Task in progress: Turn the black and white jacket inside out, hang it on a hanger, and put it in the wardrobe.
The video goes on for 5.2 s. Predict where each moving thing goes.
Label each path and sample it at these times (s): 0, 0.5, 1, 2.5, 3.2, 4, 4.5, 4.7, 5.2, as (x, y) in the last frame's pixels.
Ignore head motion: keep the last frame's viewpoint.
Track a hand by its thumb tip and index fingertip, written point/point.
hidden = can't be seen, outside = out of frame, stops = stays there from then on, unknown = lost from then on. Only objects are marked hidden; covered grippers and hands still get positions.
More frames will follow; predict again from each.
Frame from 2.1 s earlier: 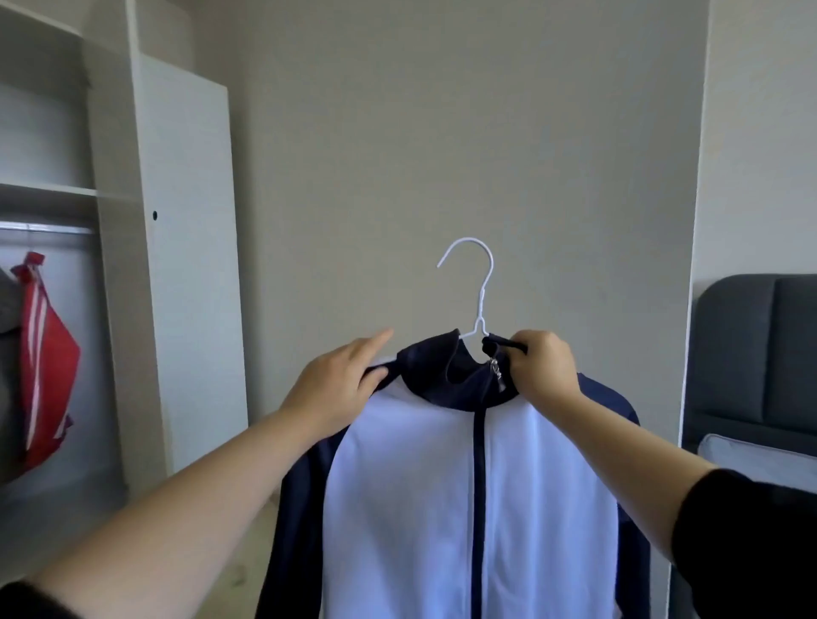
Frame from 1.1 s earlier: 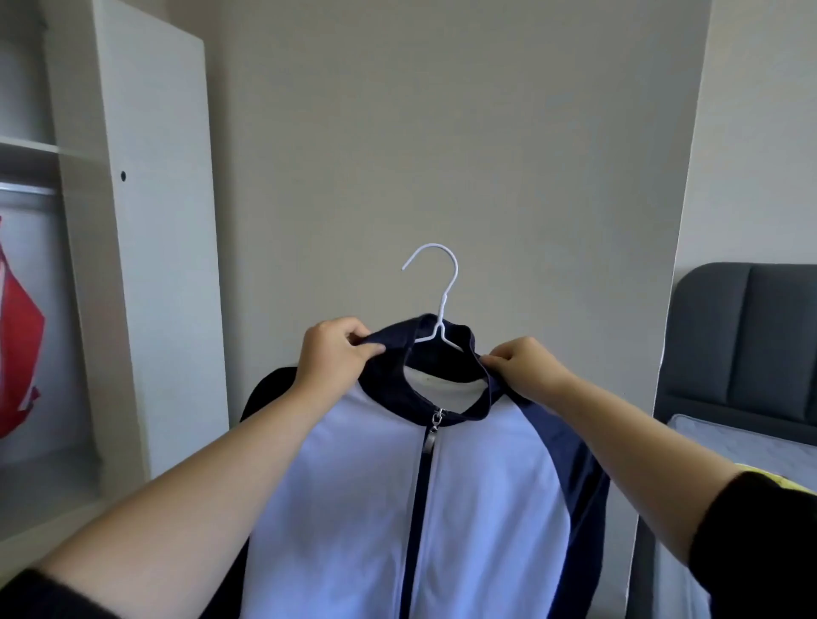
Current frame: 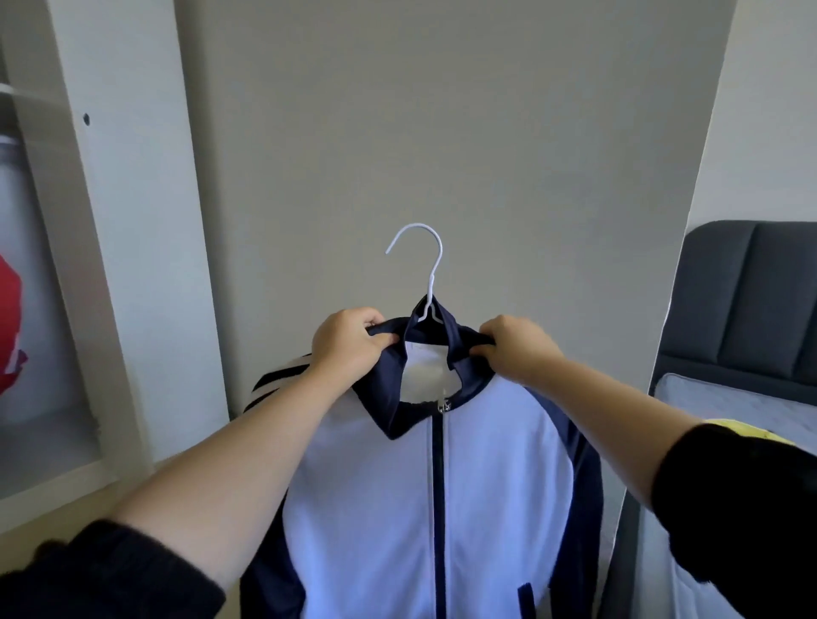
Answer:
black and white zip jacket: (428, 498) (358, 414) (293, 267) outside outside outside outside outside outside
white wire hanger: (430, 300) (349, 279) (281, 191) outside outside outside outside outside outside
left hand: (393, 336)/(382, 339) (313, 305)/(301, 313) (235, 208)/(231, 213) outside outside outside outside outside outside
right hand: (476, 347)/(494, 356) (390, 307)/(408, 318) (312, 217)/(339, 220) (19, 89)/(43, 88) outside outside outside outside outside

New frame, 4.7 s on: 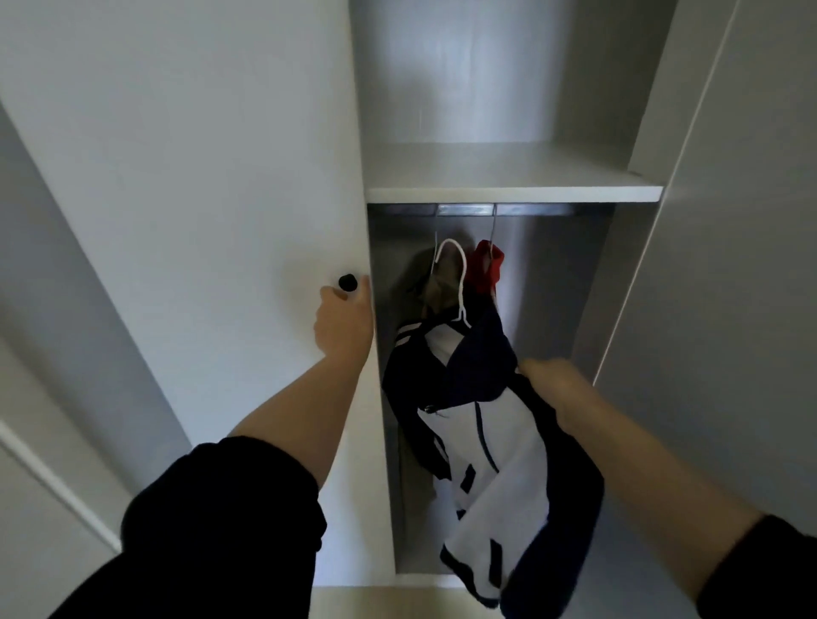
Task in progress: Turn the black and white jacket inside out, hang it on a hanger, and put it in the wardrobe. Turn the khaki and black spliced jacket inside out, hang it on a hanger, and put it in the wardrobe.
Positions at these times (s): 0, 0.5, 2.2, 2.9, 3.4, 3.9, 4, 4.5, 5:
black and white zip jacket: (492, 459) (449, 450) outside (331, 438) (304, 374) (337, 352) (345, 354) (344, 333) (323, 311)
white wire hanger: (461, 310) (416, 284) (167, 394) (309, 297) (332, 232) (363, 239) (365, 240) (373, 239) hidden
white wardrobe door with black knob: (230, 262) (233, 263) outside (116, 320) (116, 320) (116, 320) (116, 320) hidden hidden
left hand: (361, 276)/(348, 298) (341, 304)/(345, 317) (98, 501)/(78, 472) (297, 324)/(307, 326) (297, 280)/(301, 286) (336, 281)/(329, 288) (336, 283)/(329, 289) (339, 296)/(338, 302) (385, 312)/(392, 283)
right hand: (518, 369)/(515, 381) (462, 340)/(460, 348) (257, 457)/(253, 474) (339, 353)/(349, 361) (333, 280)/(328, 277) (365, 284)/(362, 282) (368, 283)/(365, 283) (367, 308)/(367, 309) (415, 330)/(421, 324)

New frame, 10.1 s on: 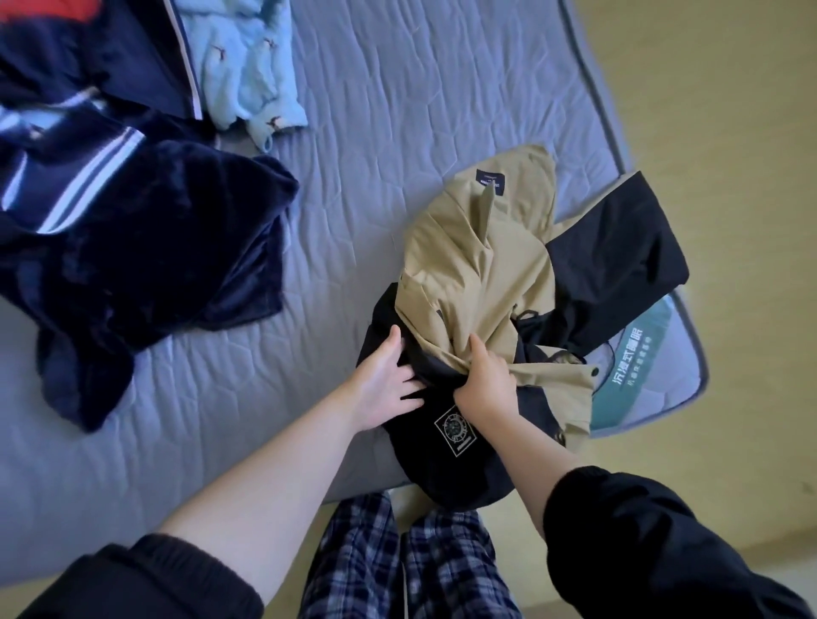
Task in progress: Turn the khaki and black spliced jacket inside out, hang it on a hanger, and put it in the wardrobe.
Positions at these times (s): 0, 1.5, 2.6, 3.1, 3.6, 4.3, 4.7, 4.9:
khaki and black jacket: (498, 319) hidden hidden hidden hidden outside outside outside

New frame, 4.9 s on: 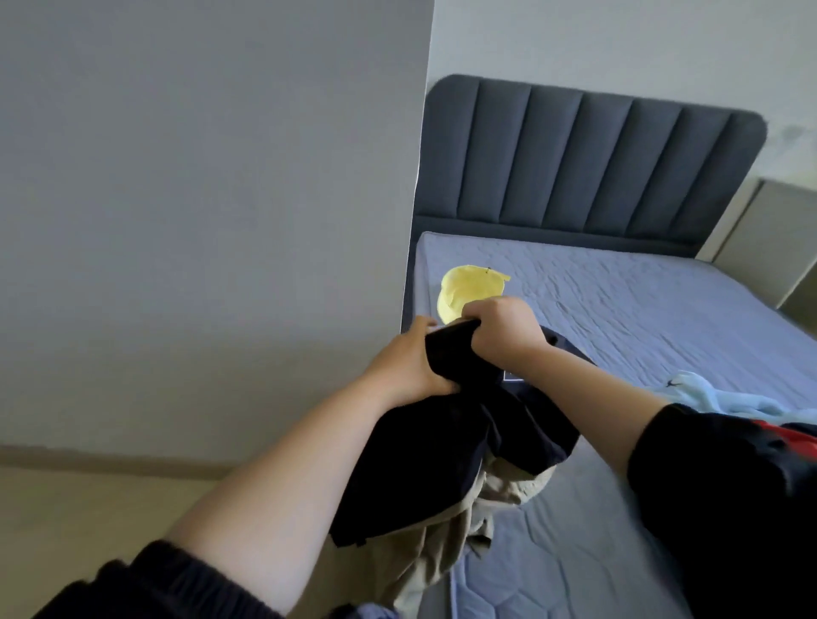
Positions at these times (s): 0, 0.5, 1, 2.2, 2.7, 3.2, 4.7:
khaki and black jacket: (447, 453) (657, 505) (594, 547) (589, 559) (601, 567) (597, 573) (629, 559)
left hand: (461, 387)/(441, 328) (679, 413)/(638, 364) (530, 522)/(511, 469) (576, 551)/(588, 544) (584, 548)/(567, 559) (559, 475)/(569, 479) (571, 410)/(591, 409)
right hand: (488, 334)/(482, 337) (698, 333)/(666, 334) (562, 533)/(556, 501) (622, 501)/(625, 464) (646, 462)/(659, 433) (671, 544)/(655, 529) (713, 456)/(680, 452)

